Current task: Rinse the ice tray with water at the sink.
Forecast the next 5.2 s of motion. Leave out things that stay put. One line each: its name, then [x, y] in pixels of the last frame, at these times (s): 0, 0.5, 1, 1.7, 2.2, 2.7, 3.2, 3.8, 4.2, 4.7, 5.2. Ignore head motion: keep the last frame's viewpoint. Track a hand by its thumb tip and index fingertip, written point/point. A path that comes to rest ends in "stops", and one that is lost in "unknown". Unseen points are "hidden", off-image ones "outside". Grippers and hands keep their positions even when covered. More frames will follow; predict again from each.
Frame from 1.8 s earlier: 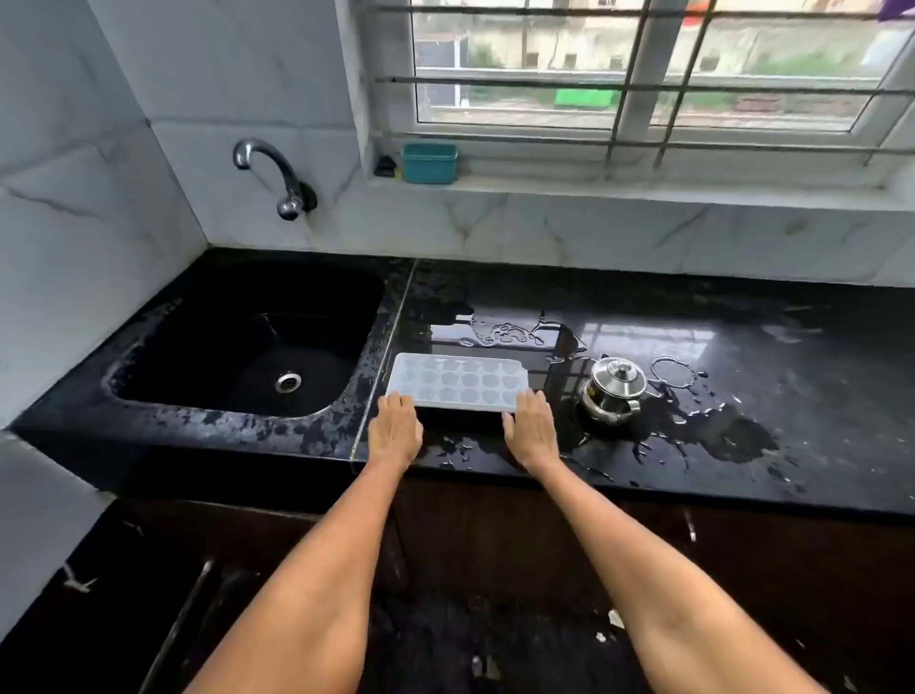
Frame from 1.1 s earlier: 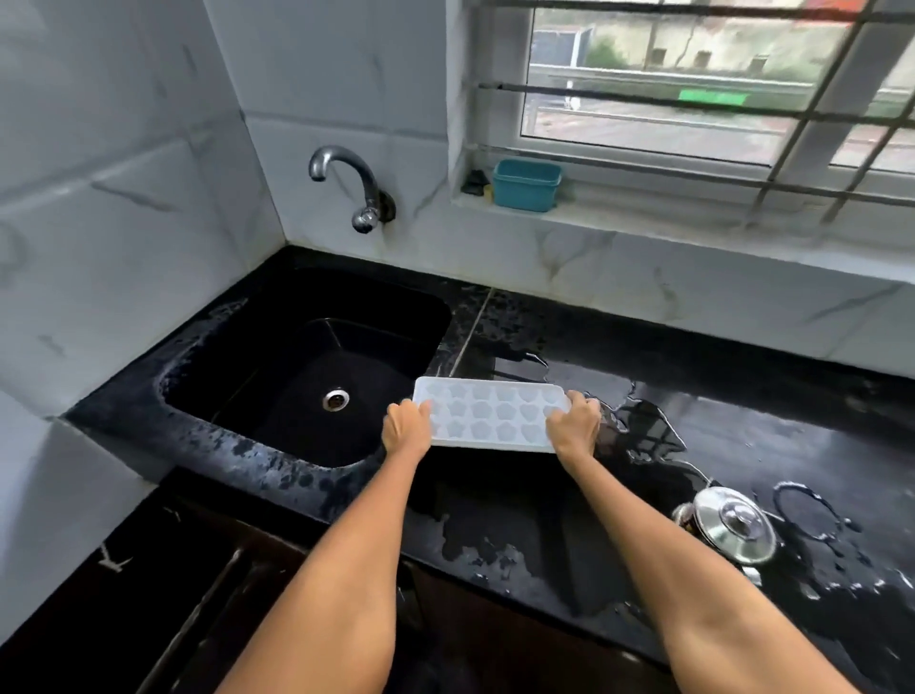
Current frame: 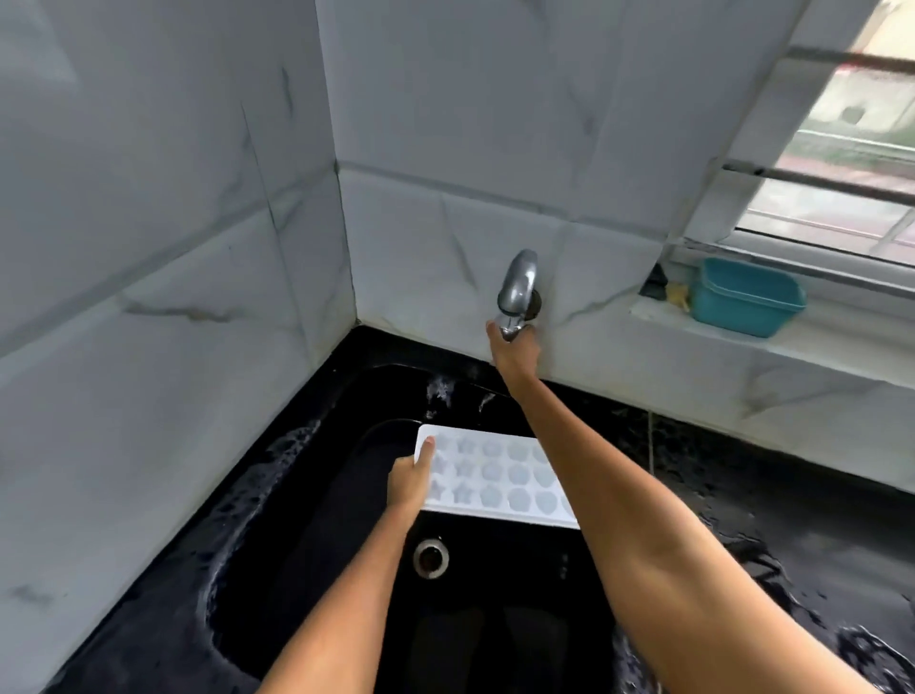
white ice tray: [500, 477] [503, 467] [527, 449] [553, 420] [558, 414] [548, 414] [531, 416] [529, 414] [530, 405] [518, 407] [503, 421]
left hand: [431, 440]/[429, 477] [434, 424]/[435, 464] [444, 409]/[455, 442] [456, 387]/[462, 414] [460, 378]/[467, 406] [445, 384]/[455, 409] [427, 385]/[441, 412] [421, 388]/[433, 411] [423, 382]/[438, 408] [411, 382]/[428, 409] [398, 396]/[416, 422]
right hand: [490, 324]/[508, 332] [488, 340]/[512, 336] [499, 392]/[481, 389] [505, 410]/[483, 381] [517, 406]/[488, 375] [504, 406]/[471, 377] [487, 402]/[486, 382] [462, 404]/[482, 381] [469, 409]/[478, 379] [480, 398]/[499, 379] [466, 413]/[487, 392]

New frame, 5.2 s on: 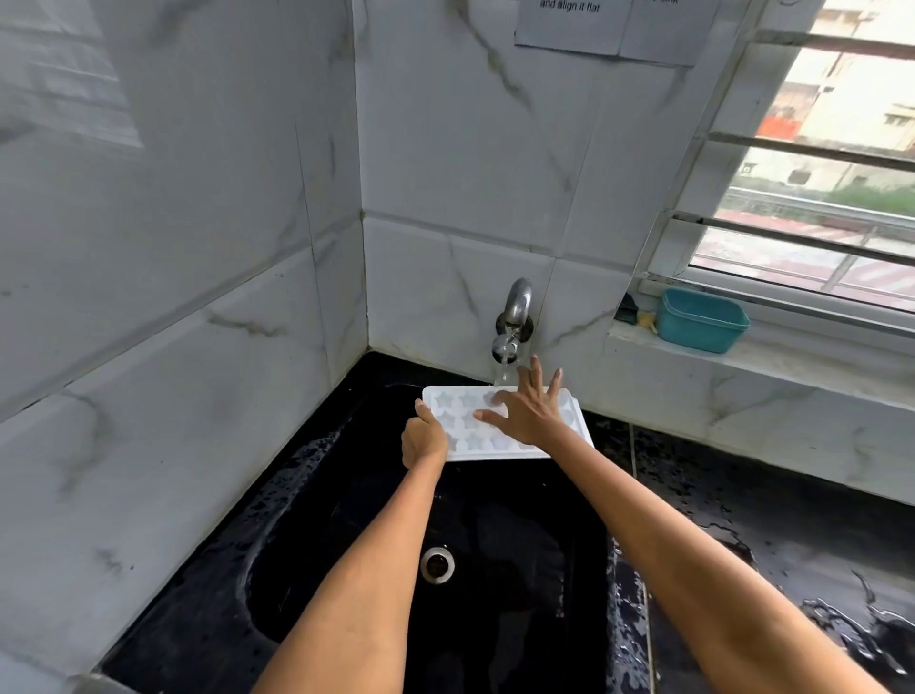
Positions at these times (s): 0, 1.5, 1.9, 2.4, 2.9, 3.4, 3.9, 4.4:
white ice tray: [505, 422] [490, 422] [485, 433] [483, 431] [462, 431] [462, 442] [472, 472] [438, 453]
left hand: [416, 401]/[429, 427] [402, 405]/[413, 433] [399, 409]/[411, 438] [397, 414]/[410, 441] [375, 418]/[388, 444] [375, 420]/[392, 451] [419, 464]/[412, 473] [379, 428]/[383, 455]
right hand: [475, 413]/[491, 399] [481, 426]/[498, 400] [481, 424]/[498, 408] [493, 420]/[513, 407] [484, 429]/[495, 407] [501, 435]/[524, 410] [530, 466]/[541, 432] [484, 432]/[493, 413]

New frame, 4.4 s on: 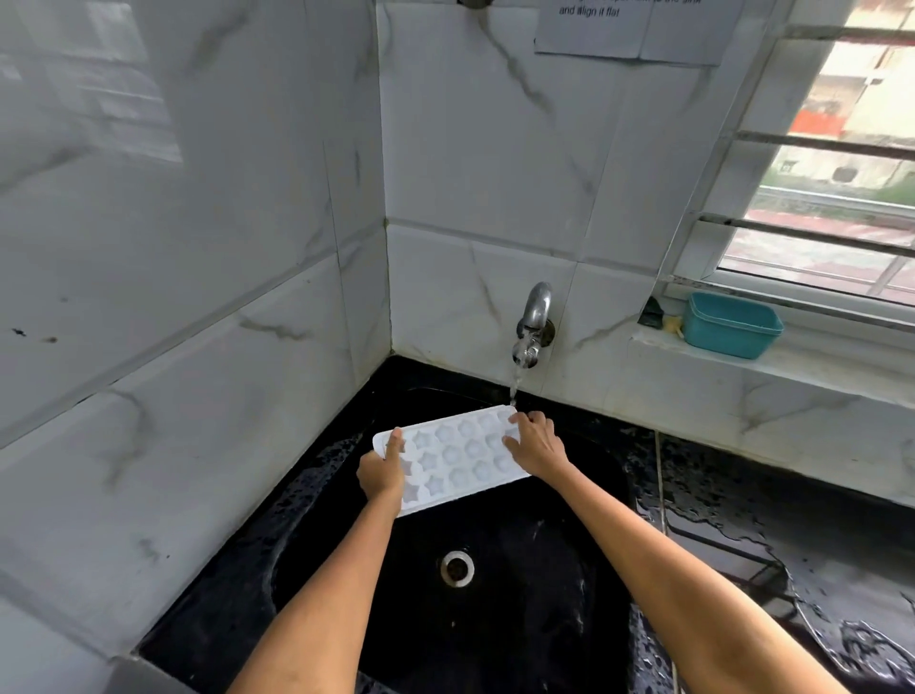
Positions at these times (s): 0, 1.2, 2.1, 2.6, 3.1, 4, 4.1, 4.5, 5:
white ice tray: [457, 456] [453, 456] [456, 446] [458, 441] [468, 438] [470, 437] [469, 436] [471, 435] [479, 430]
left hand: [399, 430]/[403, 457] [393, 433]/[398, 456] [395, 423]/[402, 447] [397, 414]/[403, 440] [406, 416]/[419, 436] [409, 415]/[420, 434] [408, 416]/[420, 435] [411, 412]/[422, 430] [421, 407]/[433, 428]

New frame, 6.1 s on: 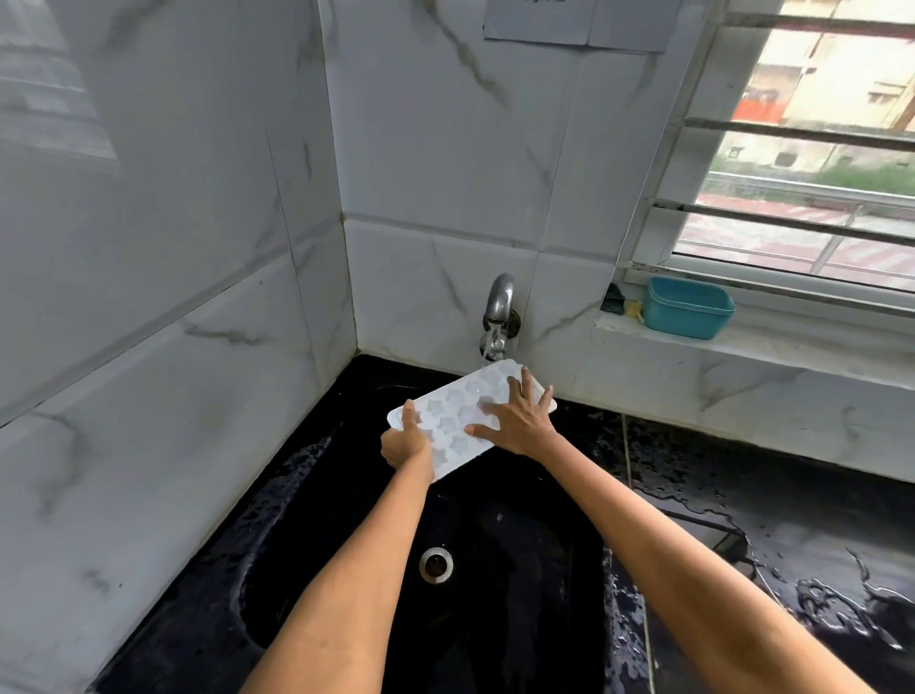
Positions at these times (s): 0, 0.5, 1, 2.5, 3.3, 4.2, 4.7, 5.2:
white ice tray: [470, 418] [476, 417] [476, 425] [494, 418] [518, 411] [473, 478] [414, 474] [432, 426]
left hand: [411, 400]/[421, 425] [418, 398]/[426, 424] [417, 404]/[427, 426] [435, 395]/[441, 423] [455, 385]/[459, 411] [450, 504]/[448, 472] [410, 464]/[404, 466] [423, 425]/[428, 436]
right hand: [468, 426]/[484, 406] [475, 430]/[490, 404] [484, 418]/[490, 400] [470, 433]/[486, 415] [479, 437]/[490, 408] [518, 456]/[517, 434] [474, 421]/[465, 423] [506, 435]/[486, 436]

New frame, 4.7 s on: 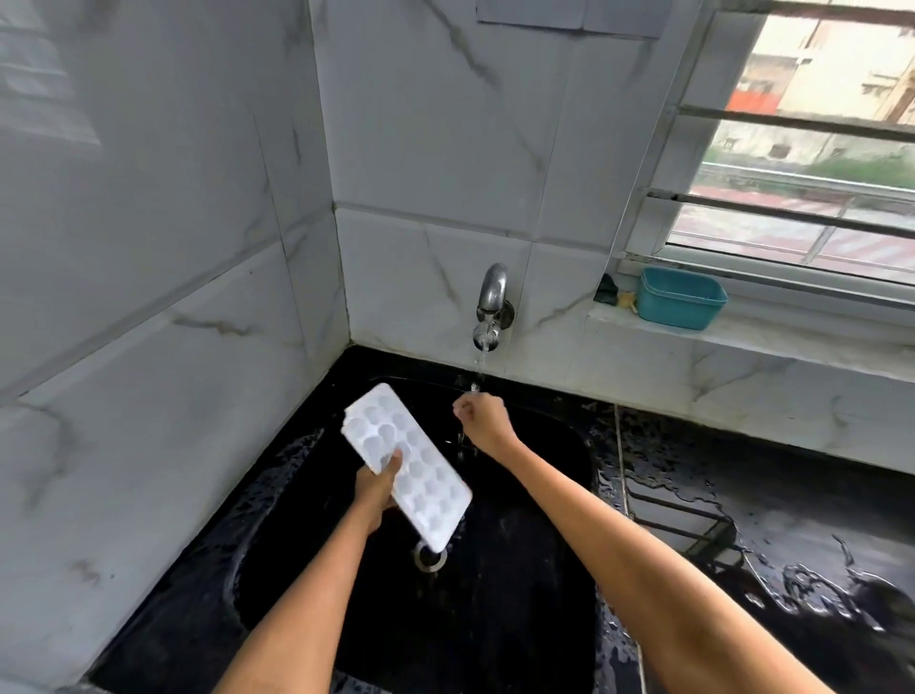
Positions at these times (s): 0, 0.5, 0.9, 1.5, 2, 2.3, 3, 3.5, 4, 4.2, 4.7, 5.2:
white ice tray: [407, 465] [426, 417] [431, 371] [427, 370] [425, 373] [422, 377] [411, 394] [412, 406] [401, 409] [403, 400] [414, 408] [433, 397]
left hand: [403, 455]/[397, 457] [416, 416]/[422, 427] [422, 371]/[429, 384] [421, 371]/[425, 385] [420, 373]/[422, 387] [414, 377]/[416, 392] [401, 393]/[405, 411] [402, 405]/[408, 417] [389, 410]/[395, 419] [390, 398]/[395, 410] [402, 405]/[410, 418] [420, 395]/[426, 407]
right hand: [467, 411]/[458, 414] [499, 426]/[479, 426] [503, 390]/[490, 369] [497, 398]/[469, 368] [494, 401]/[469, 374] [494, 400]/[475, 381] [483, 414]/[474, 391] [483, 409]/[485, 395] [451, 424]/[462, 389] [449, 416]/[468, 389] [459, 413]/[481, 399] [470, 401]/[479, 379]

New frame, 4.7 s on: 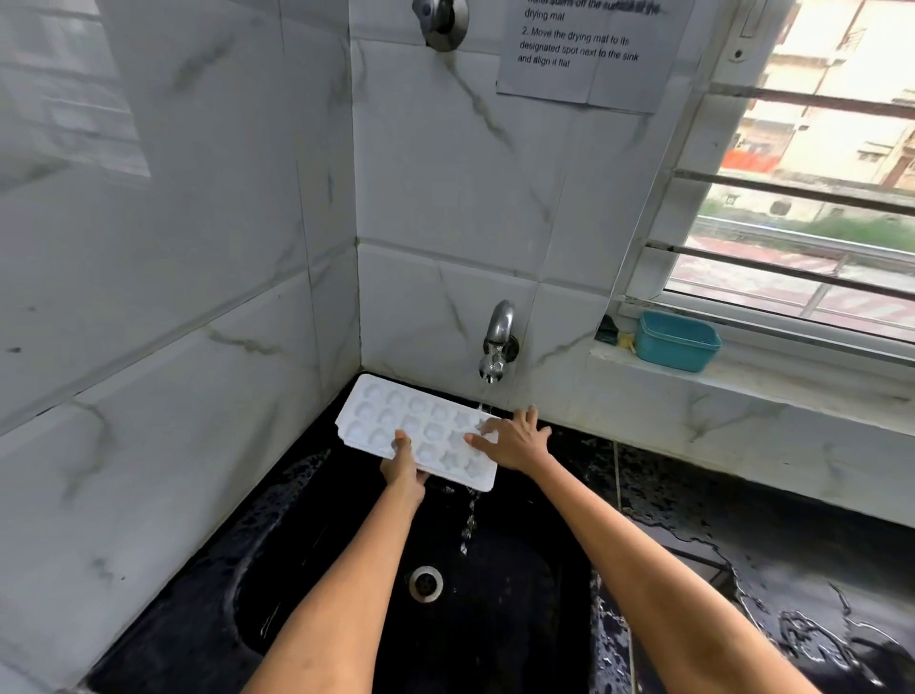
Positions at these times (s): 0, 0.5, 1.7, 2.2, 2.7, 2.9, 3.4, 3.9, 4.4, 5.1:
white ice tray: [420, 432] [438, 423] [433, 428] [449, 430] [462, 437] [462, 435] [465, 439] [465, 437] [472, 451] [476, 455]
left hand: [409, 428]/[415, 442] [427, 419]/[431, 432] [418, 421]/[423, 437] [433, 420]/[436, 437] [446, 426]/[448, 442] [447, 421]/[445, 438] [448, 425]/[445, 443] [447, 421]/[444, 436] [453, 431]/[451, 440] [454, 433]/[454, 443]
right hand: [463, 438]/[484, 427] [474, 428]/[483, 408] [453, 438]/[472, 419] [468, 437]/[487, 421] [462, 440]/[478, 423] [466, 438]/[482, 419] [468, 437]/[484, 427] [472, 438]/[487, 422] [464, 436]/[478, 423] [462, 438]/[477, 422]

